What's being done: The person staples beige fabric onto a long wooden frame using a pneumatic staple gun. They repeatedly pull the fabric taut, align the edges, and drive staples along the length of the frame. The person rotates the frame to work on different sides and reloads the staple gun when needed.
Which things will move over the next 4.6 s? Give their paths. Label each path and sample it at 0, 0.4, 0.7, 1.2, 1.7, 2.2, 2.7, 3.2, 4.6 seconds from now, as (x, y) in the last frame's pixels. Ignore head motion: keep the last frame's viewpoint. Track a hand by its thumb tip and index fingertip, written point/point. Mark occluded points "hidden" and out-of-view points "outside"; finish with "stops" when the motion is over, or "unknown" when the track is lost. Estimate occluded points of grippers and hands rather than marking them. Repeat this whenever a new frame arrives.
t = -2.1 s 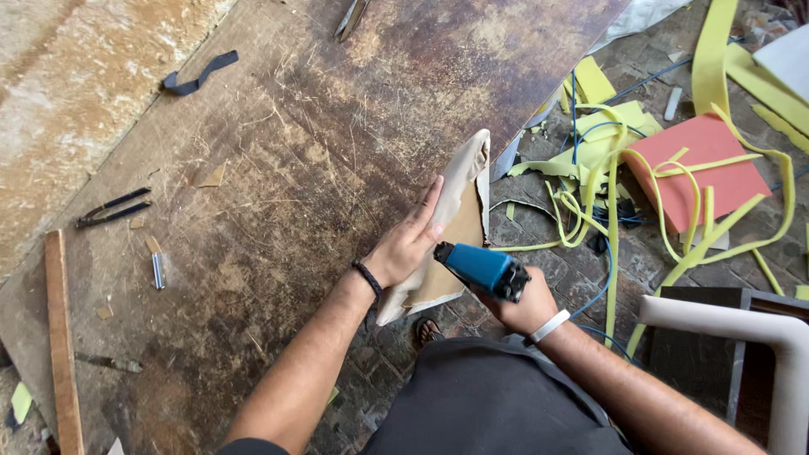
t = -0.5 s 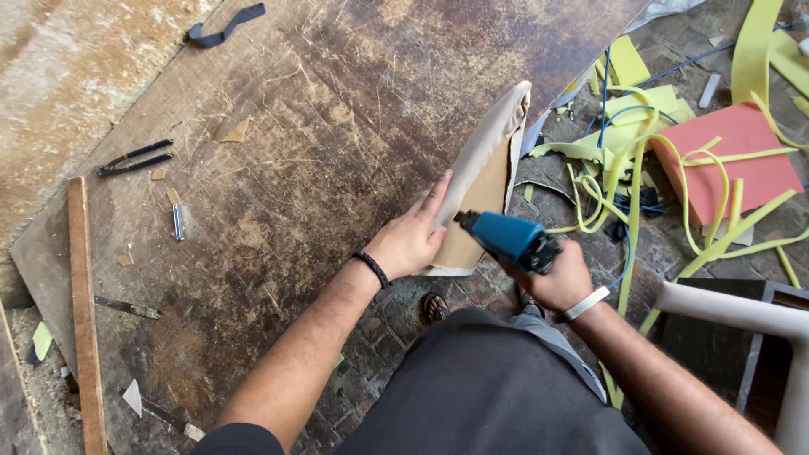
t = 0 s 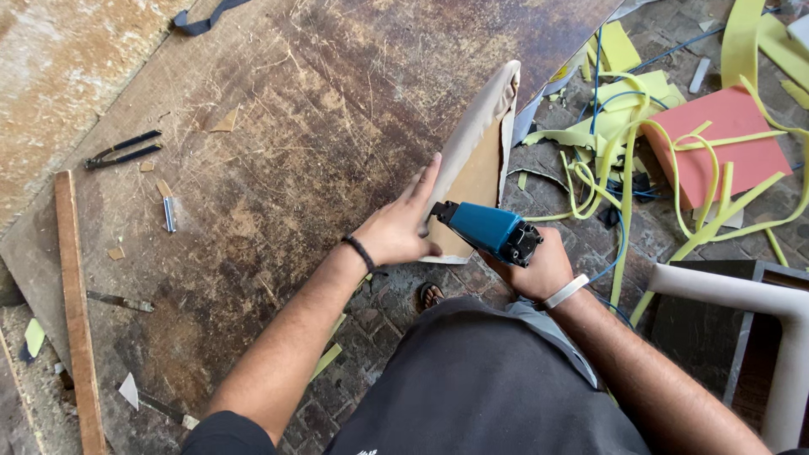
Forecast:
blue pneumatic staple gun: (489, 230) (481, 240) (476, 248) (493, 245) (553, 187) (544, 185) (359, 216) (369, 225) (364, 238)
long beige upholstered frame: (473, 174) (471, 166) (469, 161) (468, 160) (460, 152) stops
strip of metal staples: (169, 214) (169, 214) (169, 214) (169, 214) (169, 214) (169, 214) (169, 214) (199, 207) hidden
left hand: (435, 249)/(430, 156) (420, 252)/(417, 180) (419, 246)/(418, 177) (418, 247)/(417, 176) (477, 252)/(459, 169) (451, 298)/(441, 264) (262, 232)/(254, 227) (232, 215)/(229, 216) (303, 251)/(307, 232)
right hand: (483, 255)/(486, 241) (476, 268)/(487, 262) (470, 273)/(481, 269) (483, 271)/(488, 258) (531, 220)/(507, 197) (567, 183)/(540, 173) (361, 228)/(346, 214) (365, 225)/(370, 221) (377, 246)/(366, 232)

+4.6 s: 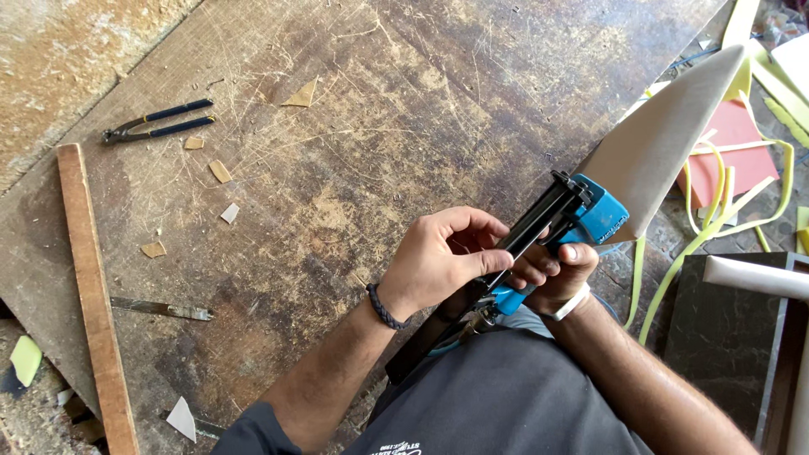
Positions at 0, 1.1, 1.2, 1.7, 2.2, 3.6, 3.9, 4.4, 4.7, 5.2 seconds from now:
blue pneumatic staple gun: (544, 240) (525, 231) (523, 231) (538, 231) (564, 211) (766, 236) (792, 234) (791, 214) (776, 188) (802, 101)
long beige upholstered frame: (657, 145) (657, 145) (657, 145) (657, 145) (657, 145) (664, 157) (656, 155) (642, 159) (626, 175) (646, 167)
strip of metal staples: hidden (494, 217) (484, 211) (369, 217) (362, 225) stops
left hand: (508, 256)/(504, 234) (459, 237)/(478, 219) (452, 227)/(469, 213) (368, 232)/(364, 219) (386, 261)/(418, 255) (592, 157)/(588, 139) (580, 156)/(569, 144) (564, 154)/(552, 152) (596, 124)/(571, 129) (648, 131)/(635, 87)
right hand: (569, 249)/(542, 233) (555, 237)/(532, 224) (556, 239)/(532, 226) (566, 247)/(543, 237) (577, 228)/(551, 210) (631, 271)/(635, 263) (639, 262)/(636, 254) (638, 246)/(633, 230) (658, 228)/(659, 225) (676, 176)/(674, 159)

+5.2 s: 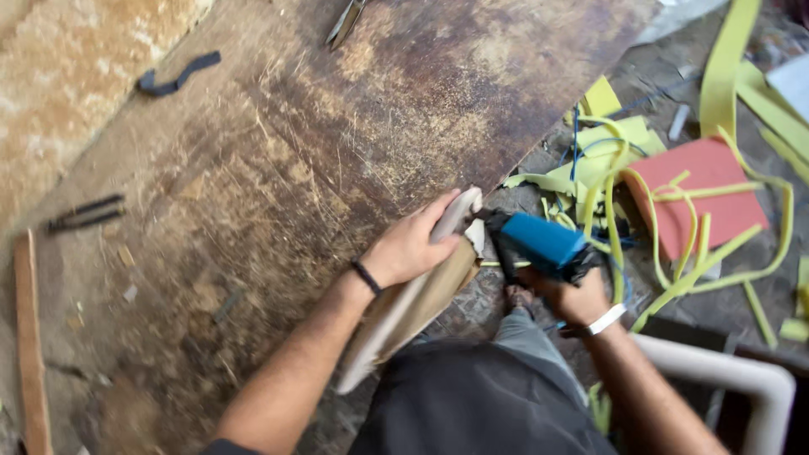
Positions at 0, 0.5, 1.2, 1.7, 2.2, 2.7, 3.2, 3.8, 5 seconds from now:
blue pneumatic staple gun: (541, 245) (592, 223) (609, 238) (594, 237) (536, 122) (517, 130) stops
long beige upholstered frame: (415, 293) (468, 283) (474, 282) (472, 284) (458, 299) (449, 357) (408, 427) (398, 445) (512, 367)
left hand: (454, 243)/(452, 191) (442, 264)/(443, 210) (441, 261)/(452, 206) (446, 264)/(449, 209) (447, 298)/(424, 250) (456, 424)/(443, 350) outside/(384, 440) outside (496, 328)/(465, 253)
right hand: (523, 277)/(528, 255) (511, 267)/(509, 254) (515, 274)/(517, 270) (518, 272)/(519, 259) (521, 152)/(507, 116) (492, 296)/(454, 282) (433, 397)/(418, 382) (550, 313)/(533, 293) (434, 383)/(436, 372)

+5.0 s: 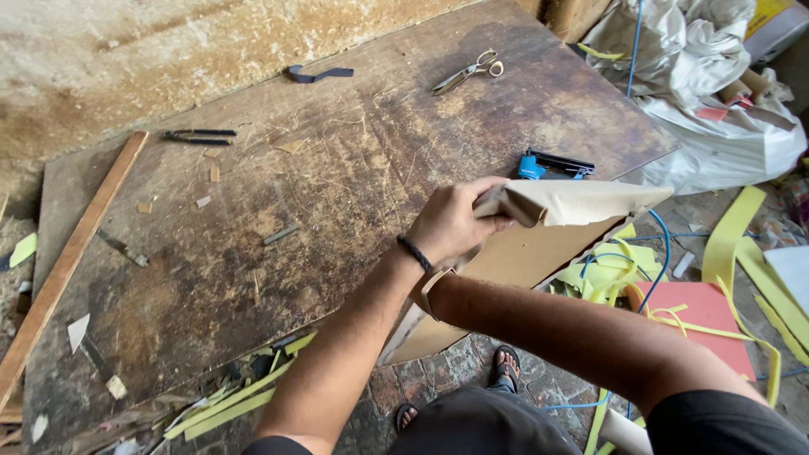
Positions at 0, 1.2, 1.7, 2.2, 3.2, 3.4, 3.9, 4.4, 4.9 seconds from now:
blue pneumatic staple gun: (551, 167) (551, 167) (551, 167) (548, 181) (450, 292) (378, 294) (364, 294) (395, 290) (407, 288)
long beige upholstered frame: (518, 253) (441, 250) (442, 239) (429, 258) (427, 251) (432, 245) (432, 251) stops
left hand: (516, 222)/(511, 176) (389, 268)/(383, 232) (390, 264)/(386, 234) (372, 286)/(363, 252) (376, 281)/(364, 247) (384, 273)/(371, 240) (384, 266)/(374, 233) (392, 221)/(416, 220) (395, 256)/(413, 209)
right hand: (443, 303)/(445, 300) (389, 268)/(397, 271) (417, 275)/(415, 272) (548, 214)/(568, 185) (473, 340)/(475, 318) (407, 339)/(412, 323) (389, 328)/(400, 322) (407, 322)/(420, 324) (411, 323)/(422, 319)

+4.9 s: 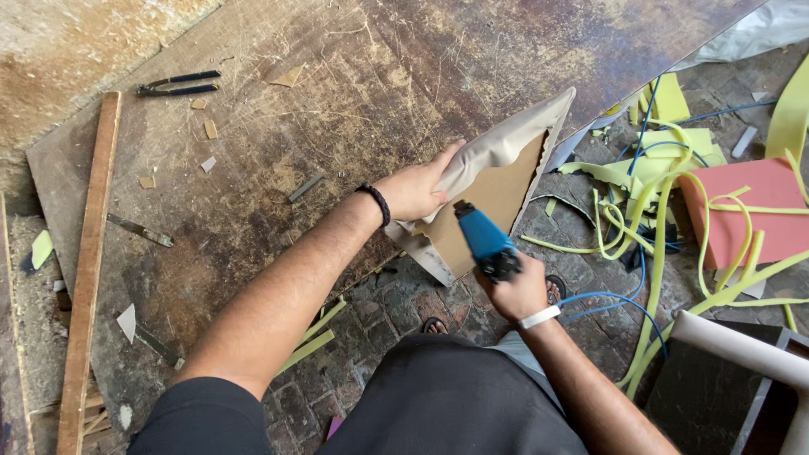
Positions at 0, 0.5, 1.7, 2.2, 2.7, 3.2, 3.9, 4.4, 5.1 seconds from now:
blue pneumatic staple gun: (487, 241) (489, 226) (463, 244) (548, 212) (581, 179) (613, 152) (589, 177) (554, 219) (525, 223)
left hand: (445, 197)/(458, 134) (424, 194)/(431, 158) (411, 196)/(419, 168) (441, 151)/(459, 143) (509, 160)/(535, 107) (493, 163)/(527, 105) (506, 165)/(510, 113) (489, 153)/(498, 123) (487, 152)/(494, 125)
right hand: (477, 270)/(487, 262) (477, 256)/(488, 247) (463, 275)/(462, 253) (507, 254)/(520, 246) (521, 236)/(528, 227) (548, 209)/(558, 199) (518, 227)/(528, 219) (495, 258)/(503, 250) (483, 258)/(490, 251)

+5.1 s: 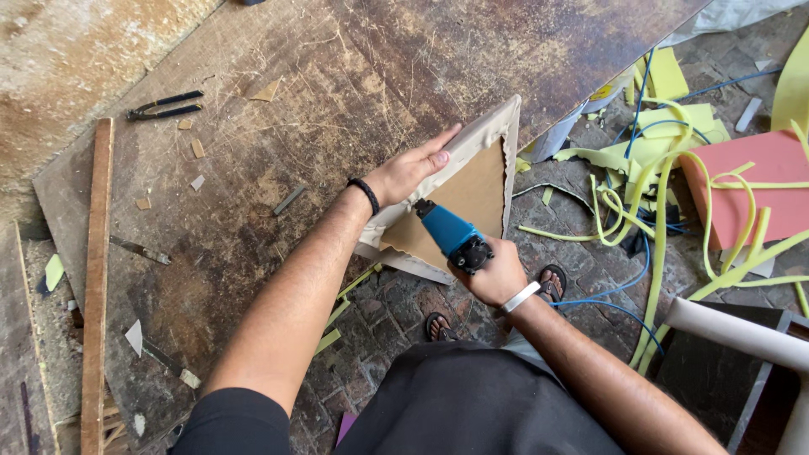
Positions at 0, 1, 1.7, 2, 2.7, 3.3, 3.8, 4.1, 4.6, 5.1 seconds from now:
blue pneumatic staple gun: (454, 235) (567, 163) (597, 87) (590, 67) (545, 54) stops
long beige upholstered frame: (453, 196) (449, 205) (465, 214) (466, 222) (429, 338) (411, 392) (381, 407) (377, 387) (336, 170) (369, 82)
left hand: (449, 153)/(459, 123) (449, 189)/(453, 132) (447, 209)/(435, 177) (457, 223)/(436, 202) (390, 388)/(377, 354) outside outside outside (212, 342)/(206, 317) (243, 253)/(242, 250)
right hand: (454, 259)/(463, 252) (530, 204)/(538, 194) (594, 130)/(594, 98) (574, 108)/(565, 70) (509, 284)/(503, 283) (478, 322)/(476, 327) (438, 368)/(440, 373) (418, 387)/(427, 375) (405, 127)/(407, 124) (383, 128)/(387, 123)

